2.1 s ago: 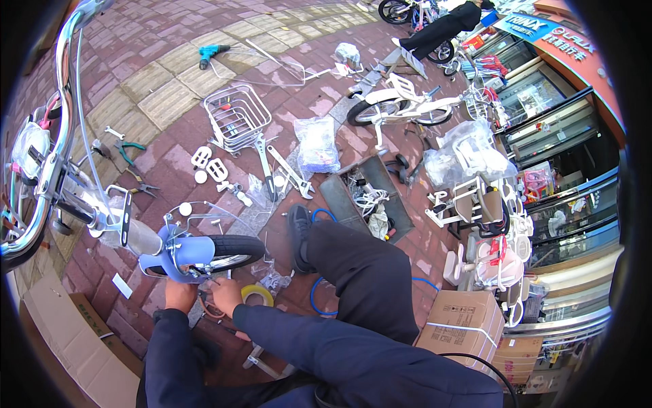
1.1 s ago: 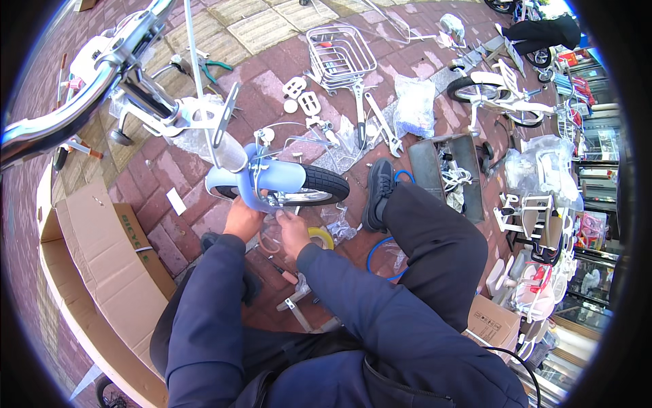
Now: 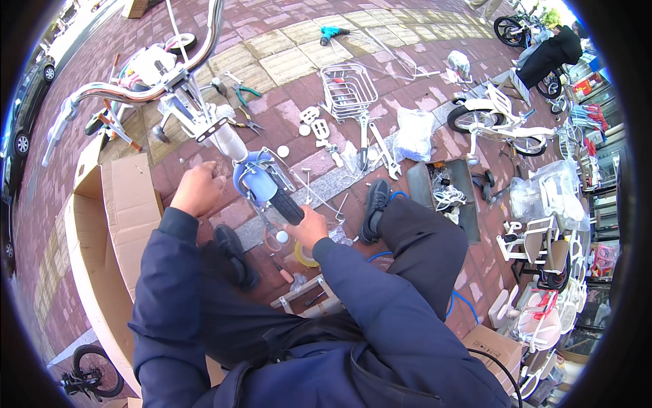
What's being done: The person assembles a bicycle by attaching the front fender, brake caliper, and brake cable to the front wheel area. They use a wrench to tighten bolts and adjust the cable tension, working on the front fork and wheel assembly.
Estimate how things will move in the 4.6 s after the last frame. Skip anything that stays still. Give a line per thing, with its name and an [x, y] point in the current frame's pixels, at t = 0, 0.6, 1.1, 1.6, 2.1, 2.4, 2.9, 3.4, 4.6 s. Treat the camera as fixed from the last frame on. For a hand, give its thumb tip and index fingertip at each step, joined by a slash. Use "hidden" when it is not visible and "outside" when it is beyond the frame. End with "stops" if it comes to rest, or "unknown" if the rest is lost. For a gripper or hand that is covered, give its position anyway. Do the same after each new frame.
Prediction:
light blue children's bicycle: [230, 143] [215, 150] [217, 135] [212, 133] stops
metal socket wrench: [308, 184] [308, 184] [309, 180] [297, 193] [279, 190] [288, 192] [287, 191] [279, 186] [279, 188]
left hand: [218, 179]/[214, 166] [203, 111]/[190, 97] [189, 125]/[172, 110] [182, 113]/[174, 105] [190, 110]/[181, 105] stops
right hand: [283, 227]/[296, 212] [278, 213]/[278, 215] [309, 189]/[314, 183] [297, 194]/[296, 191] [284, 190]/[279, 188] [290, 197]/[288, 192] [289, 198]/[289, 192] [282, 193]/[279, 190] [277, 180]/[274, 187]

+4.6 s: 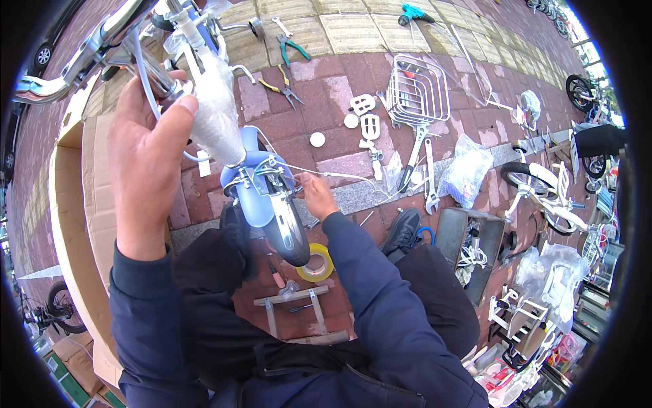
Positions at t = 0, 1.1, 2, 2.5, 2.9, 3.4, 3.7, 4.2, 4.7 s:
light blue children's bicycle: [221, 138] [222, 137] [219, 138] [219, 136] [219, 135] [220, 133] [222, 142] [216, 157] [251, 143]
metal socket wrench: [301, 187] [299, 166] [297, 186] [309, 193] [301, 183] [301, 189] [312, 194] [348, 197] [350, 203]
left hand: [182, 95]/[176, 76] [184, 97]/[177, 79] [189, 101]/[183, 78] [189, 105]/[181, 81] [187, 102]/[179, 80] [190, 102]/[181, 77] [199, 101]/[183, 83] [226, 102]/[200, 55] [272, 104]/[224, 59]
right hand: [300, 175]/[294, 178] [301, 182]/[293, 168] [290, 158]/[293, 170] [314, 214]/[312, 222] [289, 163]/[293, 171] [300, 178]/[295, 180] [315, 205]/[314, 226] [346, 197]/[342, 203] [345, 209]/[355, 211]

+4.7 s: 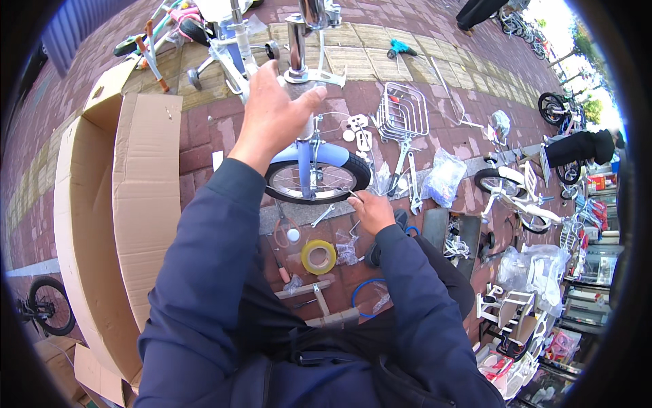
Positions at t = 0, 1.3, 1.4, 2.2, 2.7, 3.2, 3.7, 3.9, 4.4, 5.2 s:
light blue children's bicycle: [304, 124] [289, 121] [290, 121] [285, 121] [293, 123] [293, 122] [293, 122] [293, 121] [292, 122] [274, 118]
metal socket wrench: [354, 195] [312, 208] [309, 207] [323, 197] [311, 212] [321, 205] [315, 209] [313, 206] [319, 199] [355, 221]
left hand: [329, 97]/[288, 65] [314, 166]/[307, 152] [313, 166]/[307, 152] [309, 168]/[306, 148] [315, 168]/[309, 148] [315, 168]/[310, 149] [315, 169]/[310, 151] [316, 169]/[312, 147] [316, 168]/[312, 146] [305, 167]/[303, 142]
right hand: [350, 200]/[356, 203] [307, 208]/[312, 206] [305, 208]/[309, 206] [317, 214]/[331, 199] [310, 218]/[308, 215] [322, 208]/[323, 206] [314, 211]/[319, 210] [311, 208]/[312, 211] [326, 198]/[325, 195] [350, 223]/[348, 223]

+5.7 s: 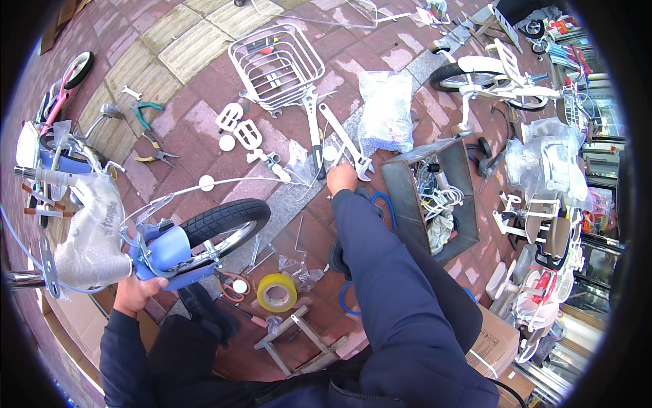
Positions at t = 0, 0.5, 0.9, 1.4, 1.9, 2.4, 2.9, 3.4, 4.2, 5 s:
light blue children's bicycle: [100, 263] [105, 261] [119, 240] [126, 232] [124, 232] [103, 285] [83, 271] [92, 282] [84, 265] [113, 235]
long silver combination wrench: hidden [328, 185] [296, 231] [277, 261] [261, 251] [308, 228] stops
short silver open-end wrench: [131, 93] [131, 93] [131, 93] [131, 93] [131, 93] [131, 93] [131, 93] [131, 93] [156, 103] [263, 309]
left hand: [164, 283]/[152, 237] [169, 282]/[156, 236] [173, 270]/[161, 228] [178, 264]/[167, 232] [178, 265]/[167, 231] [151, 303]/[148, 257] [112, 302]/[122, 272] [112, 296]/[124, 268] [118, 292]/[125, 259] [154, 254]/[157, 249]
right hand: [335, 166]/[338, 168] [327, 177]/[329, 178] [312, 232]/[316, 228] [273, 232]/[273, 234] [261, 255]/[272, 246] [272, 173]/[281, 172] [154, 121]/[157, 109] [154, 104]/[164, 98] [179, 108]/[182, 107] [291, 293]/[279, 278]

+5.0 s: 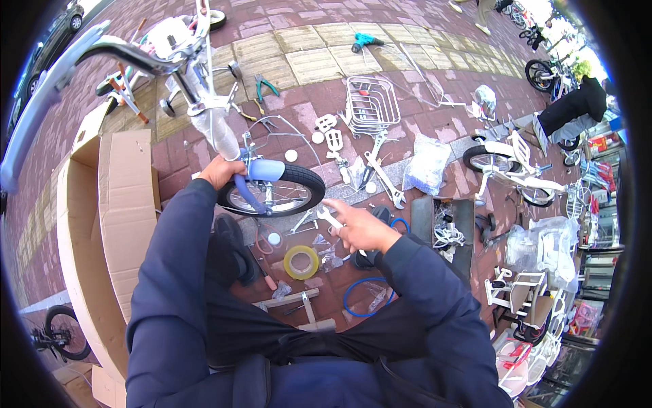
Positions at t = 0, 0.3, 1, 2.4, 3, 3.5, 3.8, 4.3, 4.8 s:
light blue children's bicycle: [220, 137] [235, 134] [239, 139] [234, 145] stops
short silver open-end wrench: [330, 218] [299, 228] [287, 206] [290, 211] [295, 208] [287, 201] [285, 220] [275, 228] [277, 199]
left hand: [243, 168]/[245, 168] [256, 168]/[256, 166] [258, 172]/[257, 170] stops
right hand: [339, 233]/[332, 223] [308, 234]/[309, 232] [297, 214]/[300, 216] [303, 217]/[307, 216] [298, 225]/[300, 233] [297, 214]/[298, 213] [287, 226]/[294, 228] [278, 244]/[283, 242] [287, 213]/[289, 215]

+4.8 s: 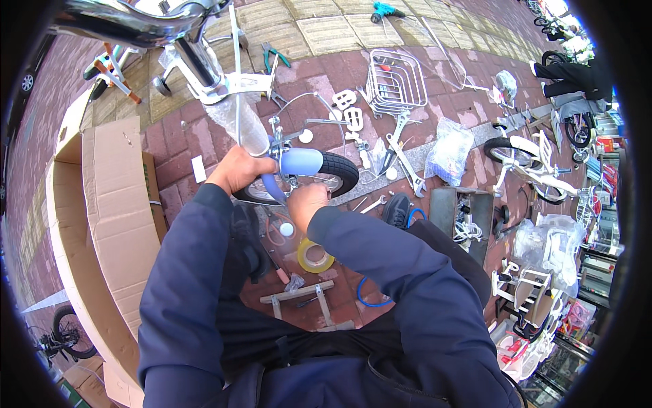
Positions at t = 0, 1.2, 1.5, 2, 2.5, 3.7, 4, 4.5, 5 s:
light blue children's bicycle: [244, 130] [223, 140] [218, 140] [225, 152] [228, 149] [228, 157] [231, 156] [230, 157] [226, 162]
short silver open-end wrench: [292, 190] [287, 230] [300, 171] [261, 150] [301, 196] [332, 201] stops
left hand: [275, 165]/[272, 159] [216, 167]/[232, 162] [223, 163]/[233, 168] [225, 162]/[238, 161] [228, 175]/[240, 170] [231, 180]/[236, 171] [233, 181]/[239, 173] stops
right hand: [303, 204]/[304, 205] [291, 222]/[305, 229] [285, 177]/[285, 177] [259, 152]/[265, 176] [298, 212]/[306, 213] [290, 222]/[297, 213] [290, 217]/[294, 224] [298, 220]/[304, 210] [294, 226]/[297, 224]

